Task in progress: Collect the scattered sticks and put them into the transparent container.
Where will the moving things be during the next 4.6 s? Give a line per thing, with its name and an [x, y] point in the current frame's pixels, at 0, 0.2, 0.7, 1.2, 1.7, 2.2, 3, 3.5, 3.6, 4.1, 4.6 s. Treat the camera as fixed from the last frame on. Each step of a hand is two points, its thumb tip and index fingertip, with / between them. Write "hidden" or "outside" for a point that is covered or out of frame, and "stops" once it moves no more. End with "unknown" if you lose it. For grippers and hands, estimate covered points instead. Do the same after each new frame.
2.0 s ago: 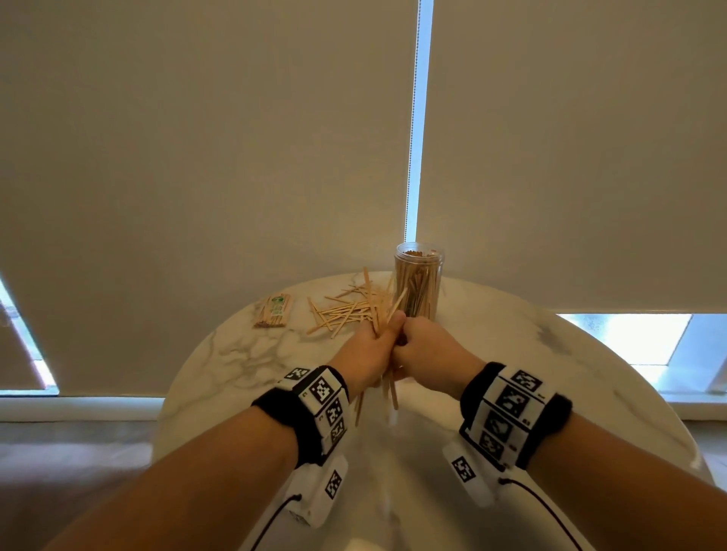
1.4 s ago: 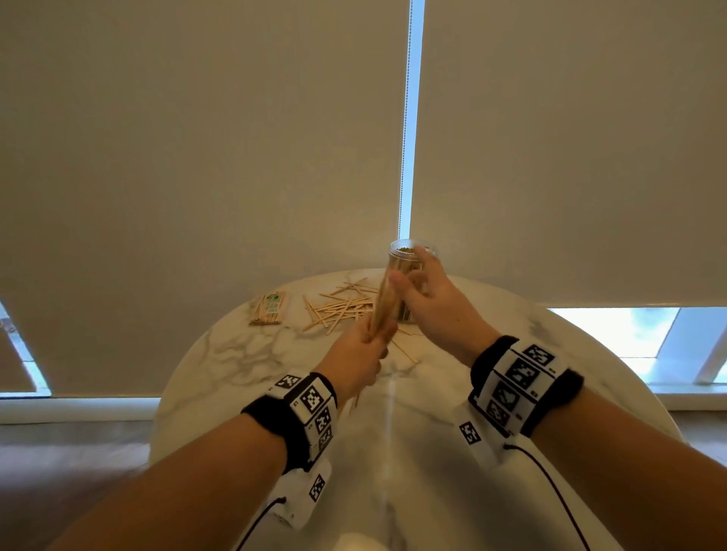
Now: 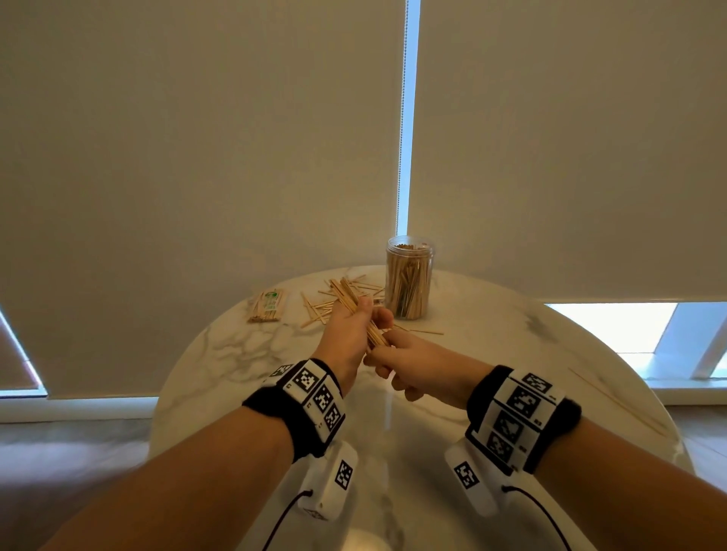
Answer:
bundle of wooden sticks: [361, 315] [368, 312] [386, 338] [411, 336] [427, 237] [406, 238] [403, 255] hidden hidden hidden hidden
left hand: [364, 298]/[371, 305] [377, 297]/[382, 301] [388, 303]/[393, 330] [411, 305]/[386, 340] [377, 266]/[379, 265] [424, 271]/[386, 240] [422, 274]/[392, 246] [422, 274]/[389, 244] [421, 275]/[389, 245] [421, 274]/[391, 245] [395, 298]/[370, 285]
right hand: [359, 354]/[363, 357] [372, 343]/[372, 358] [399, 358]/[416, 371] [395, 348]/[423, 356] [437, 220]/[464, 246] [400, 229]/[427, 228] [399, 242]/[403, 242] [411, 248]/[405, 248] [409, 243]/[411, 244] [399, 242]/[413, 239] [461, 265]/[466, 275]

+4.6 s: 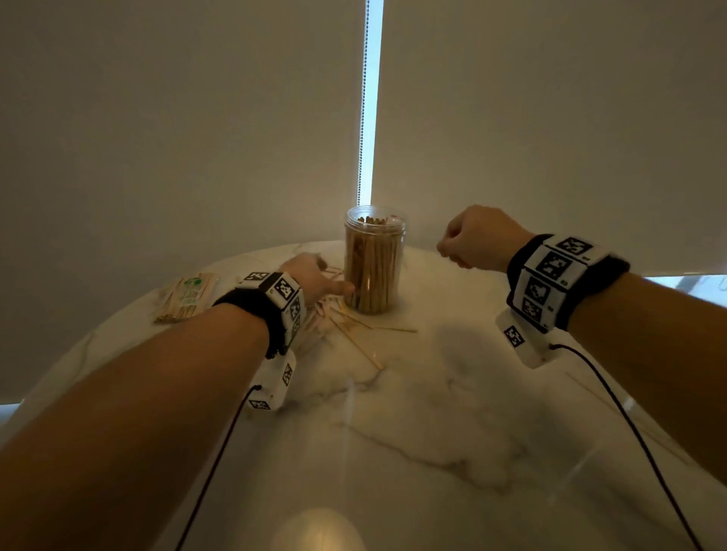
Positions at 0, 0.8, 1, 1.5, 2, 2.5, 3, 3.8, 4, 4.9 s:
bundle of wooden sticks: [321, 314] [321, 314] [321, 314] [321, 314] [321, 314] [321, 314] [304, 304] [290, 381] [303, 399] [330, 424]
left hand: [356, 288]/[324, 269] [295, 354]/[287, 347] [291, 379]/[274, 374] [267, 372]/[271, 380] [291, 287]/[292, 334] [281, 296]/[254, 295] [280, 312]/[275, 314] [303, 374]/[297, 400] [315, 396]/[326, 400] [337, 387]/[350, 392]
right hand: [442, 245]/[448, 258] [517, 398]/[533, 406] [459, 391]/[454, 395] [399, 332]/[394, 341] [351, 303]/[359, 313] [298, 342]/[361, 325] [356, 341]/[364, 334] [398, 416]/[413, 422] [377, 391]/[382, 397] [311, 326]/[340, 333]

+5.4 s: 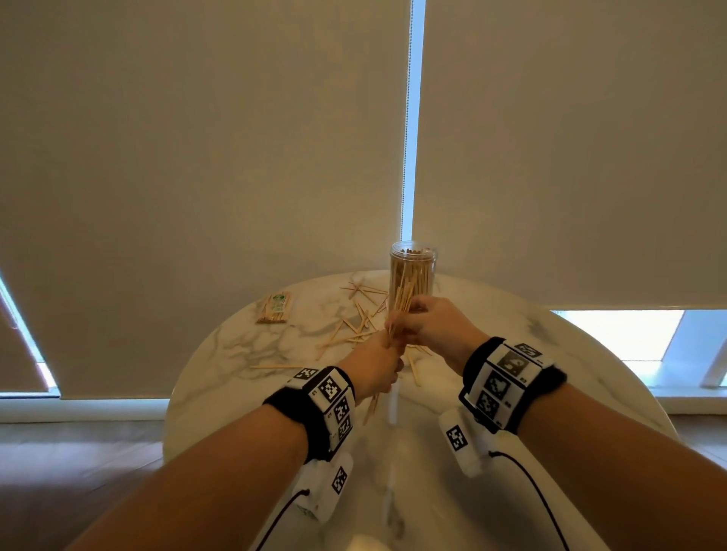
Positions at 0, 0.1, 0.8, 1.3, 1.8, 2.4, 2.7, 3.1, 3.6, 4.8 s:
bundle of wooden sticks: [392, 335] [397, 337] [359, 320] [376, 302] [401, 323] [428, 229] [415, 244] [405, 250] [409, 255] hidden
left hand: [404, 341]/[408, 351] [408, 344]/[410, 355] [356, 286]/[367, 296] [390, 294]/[399, 299] [390, 278]/[382, 303] [407, 281]/[378, 254] [426, 274]/[396, 246] [423, 274]/[394, 247] [421, 275]/[392, 248] [395, 284]/[365, 272]
right hand: [389, 316]/[394, 311] [404, 291]/[410, 268] [375, 339]/[393, 341] [381, 335]/[372, 345] [378, 339]/[406, 353] [438, 215]/[437, 221] [418, 228]/[419, 229] [399, 246]/[405, 238] [409, 248]/[412, 247] [401, 246]/[409, 260]

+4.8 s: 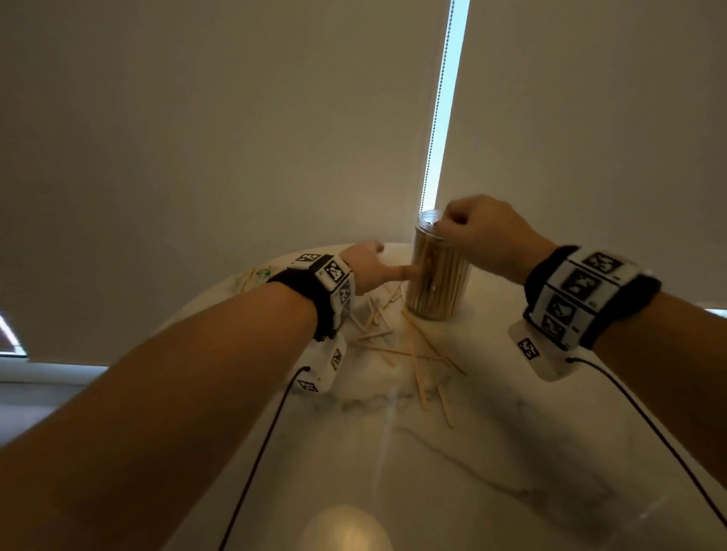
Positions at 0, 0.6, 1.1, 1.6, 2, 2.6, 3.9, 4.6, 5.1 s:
bundle of wooden sticks: [409, 353] [409, 353] [409, 353] [369, 337] [279, 307] [347, 327] [324, 322] [390, 347] [386, 332]
left hand: [423, 272]/[380, 250] [265, 398]/[267, 377] [298, 376]/[287, 381] [380, 306]/[399, 343] [300, 338]/[273, 332] [322, 337]/[315, 338] [329, 326]/[327, 354] [402, 291]/[396, 342] [422, 315]/[410, 345]
right hand: [439, 219]/[449, 240] [432, 375]/[447, 367] [463, 413]/[469, 404] [375, 364]/[368, 371] [396, 354]/[415, 349] [408, 378]/[425, 386] [419, 345]/[422, 340] [398, 364]/[395, 368] [420, 235]/[419, 224]

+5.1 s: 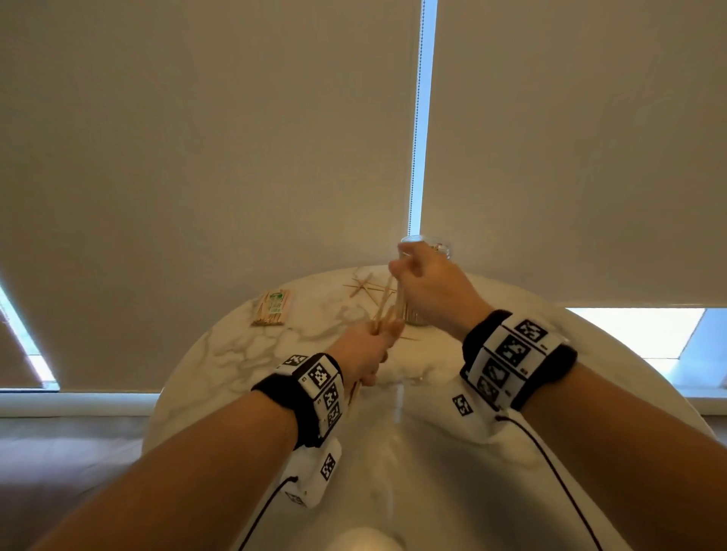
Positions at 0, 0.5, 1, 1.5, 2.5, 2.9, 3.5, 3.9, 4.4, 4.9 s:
bundle of wooden sticks: [375, 329] [371, 318] [387, 321] [441, 249] [419, 244] [422, 252] hidden hidden hidden hidden
bundle of wooden sticks: [363, 286] [363, 286] [363, 286] [363, 286] [363, 286] [363, 286] [363, 286] [363, 286] [363, 286] [390, 294]
left hand: [401, 315]/[395, 340] [365, 280]/[375, 287] [359, 252]/[374, 269] [390, 238]/[384, 244] [444, 272]/[404, 235] [444, 271]/[404, 235] [443, 271]/[403, 235] [443, 270]/[402, 235] [356, 278]/[343, 281] [395, 296]/[389, 287]
right hand: [393, 256]/[394, 248] [383, 337]/[392, 349] [394, 329]/[405, 357] [456, 240]/[448, 247] [417, 230]/[416, 230] [420, 240]/[416, 239] [415, 236]/[416, 239] [417, 242]/[413, 243] [382, 255]/[389, 265] [379, 332]/[382, 332]

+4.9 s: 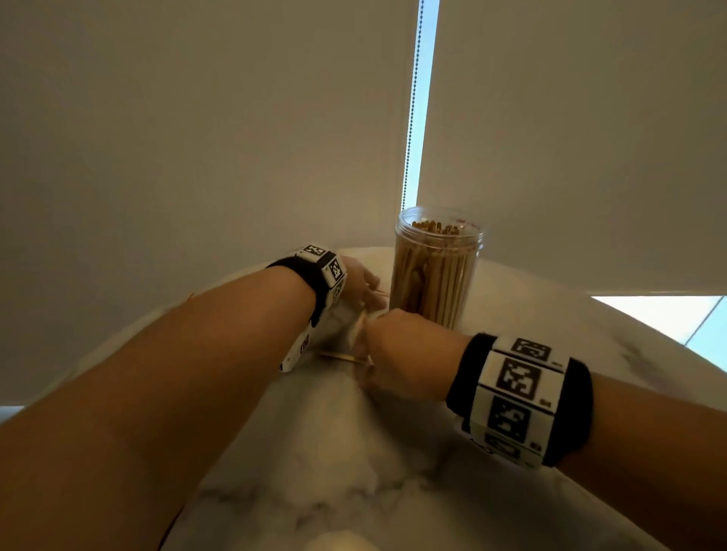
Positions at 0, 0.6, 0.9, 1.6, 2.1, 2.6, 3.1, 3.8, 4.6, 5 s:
bundle of wooden sticks: [377, 294] [342, 383] [330, 473] [354, 518] outside hidden outside [167, 389] hidden hidden
left hand: [385, 298]/[376, 282] [332, 376]/[341, 359] [334, 428]/[327, 393] [323, 464]/[315, 423] [326, 376]/[349, 385] [371, 427]/[383, 473] [242, 290]/[264, 340] [244, 300]/[261, 309] [361, 443]/[383, 419] [346, 410]/[374, 409]
right hand: [361, 370]/[366, 363] [416, 452]/[401, 433] [454, 494]/[455, 474] [457, 509]/[455, 499] [456, 445]/[463, 457] [417, 290]/[434, 264] [347, 322]/[339, 342] [334, 337]/[344, 334] outside/[392, 529] outside

